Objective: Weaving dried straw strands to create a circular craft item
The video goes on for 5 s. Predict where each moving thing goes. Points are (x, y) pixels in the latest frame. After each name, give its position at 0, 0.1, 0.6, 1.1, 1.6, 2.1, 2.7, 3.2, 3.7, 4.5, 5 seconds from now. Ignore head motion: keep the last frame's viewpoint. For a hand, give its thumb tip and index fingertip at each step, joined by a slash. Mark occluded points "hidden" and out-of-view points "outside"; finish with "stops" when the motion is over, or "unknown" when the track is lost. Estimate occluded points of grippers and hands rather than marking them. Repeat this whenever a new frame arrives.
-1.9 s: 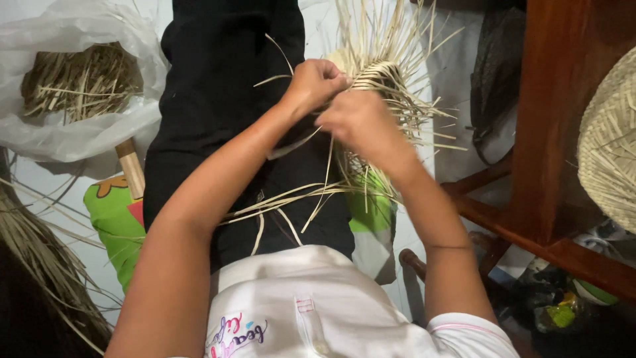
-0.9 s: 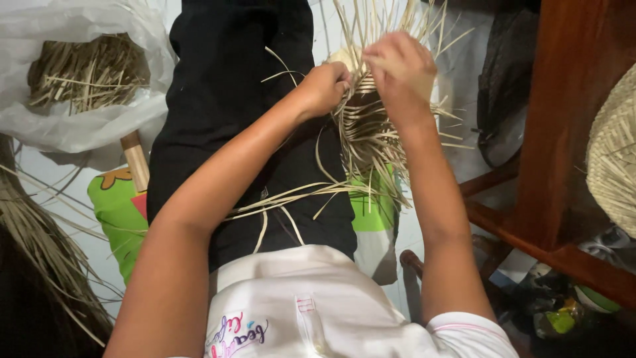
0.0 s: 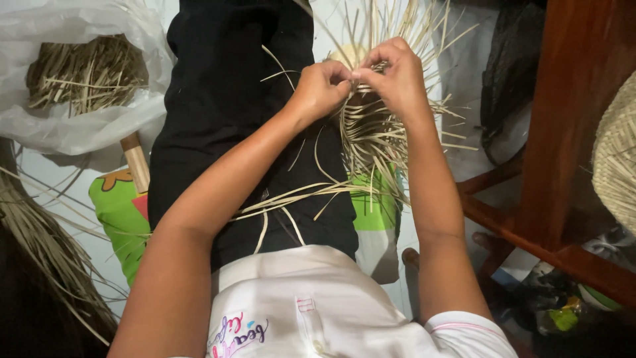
partly woven straw craft piece: (374, 101) (374, 101) (377, 95) (378, 100) (378, 100) (381, 95) (380, 98) (380, 104) (381, 99) (388, 100) (375, 101)
left hand: (350, 83)/(351, 84) (347, 81)/(346, 86) (351, 84)/(349, 88) (351, 93)/(355, 90) (348, 95)/(353, 87) (354, 97)/(353, 85) (350, 96)/(351, 87) (352, 95)/(351, 89) (355, 84)/(349, 89) (365, 84)/(350, 79) (282, 45)/(308, 11)
right hand: (352, 70)/(366, 70) (354, 66)/(370, 65) (363, 116)/(361, 111) (379, 99)/(378, 97) (382, 100)/(382, 102) (367, 112)/(372, 110) (373, 106)/(383, 96) (381, 58)/(391, 69) (399, 9)/(405, 0) (381, 126)/(386, 116) (387, 135)/(391, 125)

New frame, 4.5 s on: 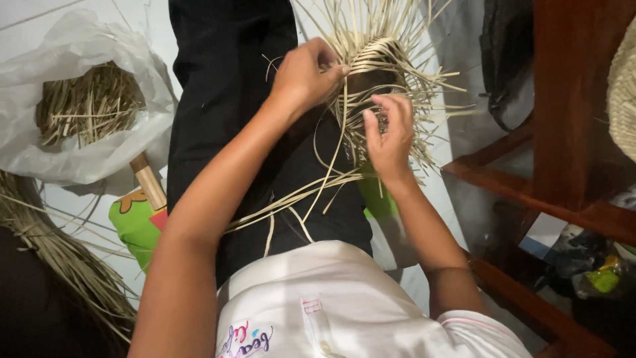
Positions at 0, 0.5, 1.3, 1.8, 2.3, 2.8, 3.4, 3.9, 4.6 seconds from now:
long dried straw strand: (293, 199) (293, 199) (260, 211) (247, 184) (288, 158) (285, 172) (201, 160) (281, 101) (303, 125)
left hand: (347, 69)/(331, 67) (258, 45)/(278, 6) (281, 120)/(282, 104) (312, 142)/(319, 137) (238, 140)/(245, 142) (236, 138)/(228, 129) (242, 114)/(243, 120) (143, 73)/(149, 72) (286, 130)/(289, 131)
right hand: (369, 109)/(373, 98) (375, 117)/(378, 106) (293, 204)/(298, 199) (324, 129)/(340, 129) (613, 135)/(615, 123) (361, 131)/(359, 131) (335, 166)/(333, 166) (542, 117)/(538, 110) (334, 118)/(333, 117)

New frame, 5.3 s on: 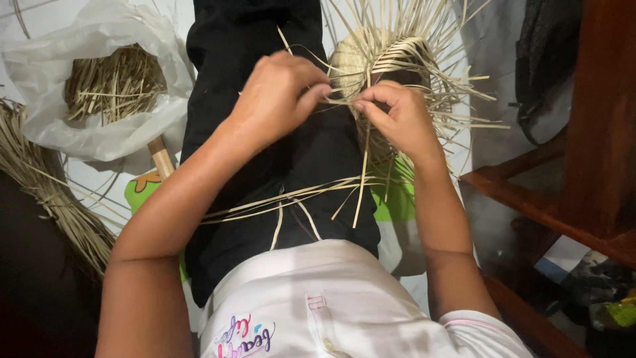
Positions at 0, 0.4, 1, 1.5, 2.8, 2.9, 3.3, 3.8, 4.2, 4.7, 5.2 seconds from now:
long dried straw strand: (344, 102) (348, 97) (335, 76) (328, 74) hidden hidden hidden hidden hidden hidden hidden
left hand: (328, 91)/(326, 86) (310, 98)/(314, 98) (262, 89)/(264, 85) (234, 56)/(238, 52) (362, 67)/(366, 70) (361, 66)/(364, 70) (362, 68)/(365, 70) (363, 65)/(364, 74) (364, 67)/(362, 76) (364, 59)/(365, 67) (376, 67)/(362, 53)
right hand: (359, 102)/(358, 106) (367, 96)/(366, 96) (377, 69)/(380, 73) (375, 72)/(378, 80) (387, 66)/(390, 64) (395, 63)/(393, 64) (372, 85)/(375, 73) (373, 81)/(373, 83) (376, 50)/(384, 47) (380, 66)/(386, 76) (371, 106)/(382, 112)

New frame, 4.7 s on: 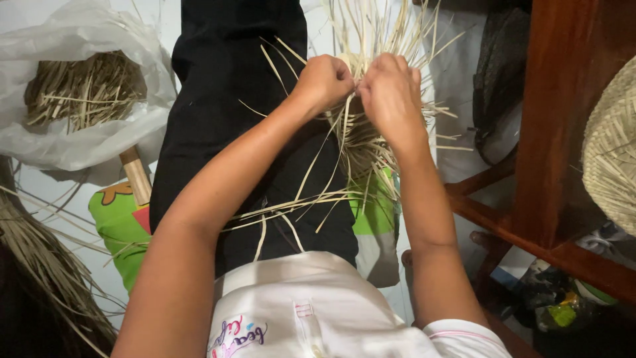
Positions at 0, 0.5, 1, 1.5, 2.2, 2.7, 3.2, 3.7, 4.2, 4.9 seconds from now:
partly woven straw craft piece: (370, 103) (375, 102) (379, 103) (379, 105) (378, 110) (371, 111) (371, 111) (377, 111) (383, 98) (379, 101)
pale dried straw strand: hidden hidden (386, 141) (401, 187) (479, 109) (415, 109) (276, 224) hidden hidden hidden
left hand: (346, 82)/(347, 90) (358, 91)/(346, 78) (342, 86)/(353, 72) (345, 90)/(353, 74) (343, 88)/(348, 75) (385, 119)/(399, 126) (194, 229)/(195, 227) (348, 94)/(337, 92) (350, 92)/(349, 93) (356, 102)/(342, 85)
right hand: (363, 90)/(369, 99) (353, 126)/(363, 131) (416, 177)/(414, 177) (421, 221)/(414, 222) (505, 173)/(485, 173) (466, 87)/(487, 94) (346, 200)/(347, 199) (381, 93)/(378, 91) (401, 51)/(405, 54) (414, 80)/(402, 84)

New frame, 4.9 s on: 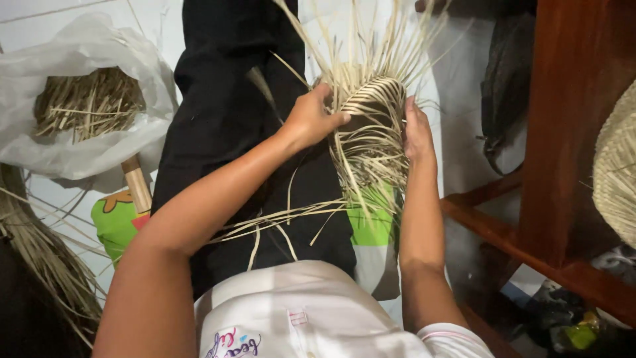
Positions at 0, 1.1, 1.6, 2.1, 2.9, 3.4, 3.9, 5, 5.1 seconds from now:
partly woven straw craft piece: (370, 117) (349, 123) (345, 121) (350, 120) (352, 118) (345, 122) (341, 117) stops
left hand: (348, 118)/(335, 100) (335, 109)/(328, 106) (334, 103)/(328, 101) (339, 96)/(316, 100) (322, 99)/(326, 105) (322, 100)/(324, 104) (324, 103)/(326, 103) stops
right hand: (409, 94)/(400, 97) (336, 104)/(340, 99) (328, 104)/(340, 104) (299, 150)/(291, 147) (371, 90)/(374, 70) (322, 94)/(329, 95) (326, 93)/(332, 89) stops

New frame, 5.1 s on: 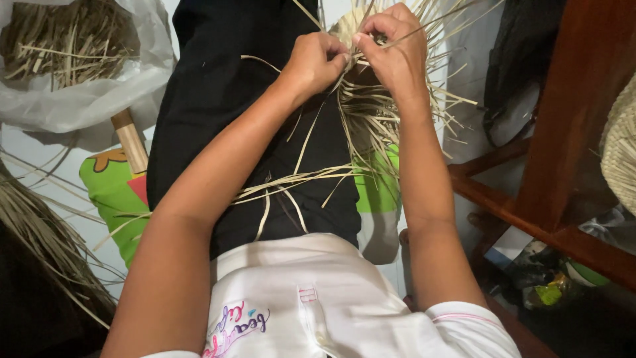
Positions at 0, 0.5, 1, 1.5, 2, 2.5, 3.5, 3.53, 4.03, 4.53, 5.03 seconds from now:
partly woven straw craft piece: (374, 70) (373, 70) (377, 72) (379, 71) (382, 70) (379, 69) (383, 71) (383, 71) (383, 72) (385, 70) (391, 70)
left hand: (344, 56)/(347, 59) (346, 52)/(344, 54) (348, 56)/(355, 52) (347, 56)/(351, 61) (350, 56)/(350, 60) (352, 57)/(350, 55) (359, 54)/(349, 60) (358, 54)/(349, 59) (358, 54)/(352, 58) (353, 52)/(351, 57) (363, 45)/(344, 57)
right hand: (357, 37)/(363, 36) (358, 35)/(363, 38) (357, 43)/(363, 41) (355, 36)/(365, 40) (357, 74)/(358, 72) (355, 58)/(365, 60) (362, 41)/(369, 43) (363, 41)/(369, 43) (363, 40)/(375, 43) (369, 58)/(379, 62) (382, 72)/(387, 69)

